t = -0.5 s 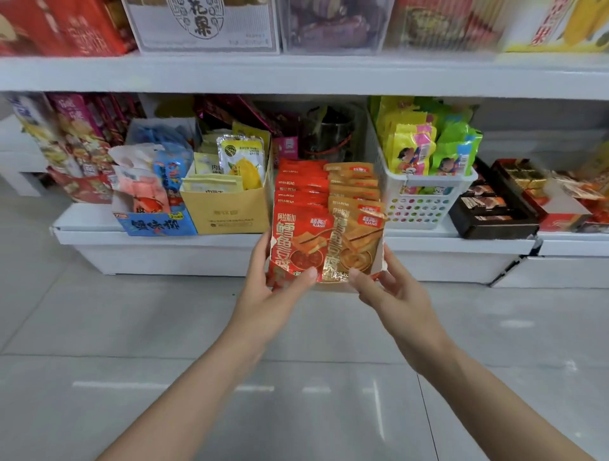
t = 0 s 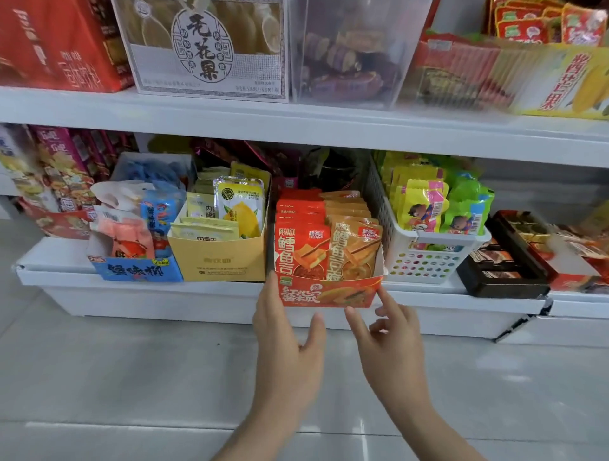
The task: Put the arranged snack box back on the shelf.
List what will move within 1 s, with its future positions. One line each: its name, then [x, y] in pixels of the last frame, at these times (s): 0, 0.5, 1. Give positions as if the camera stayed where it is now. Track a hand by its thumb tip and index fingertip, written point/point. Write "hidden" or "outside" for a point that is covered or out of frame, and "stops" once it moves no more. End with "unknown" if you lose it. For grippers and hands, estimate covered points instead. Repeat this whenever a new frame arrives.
red display box of snack packets: [328, 252] [323, 226] [324, 223]
left hand: [322, 309]/[280, 264] [318, 291]/[277, 237] [407, 293]/[393, 239]
right hand: [345, 308]/[369, 279] [339, 280]/[348, 258] [433, 279]/[446, 251]

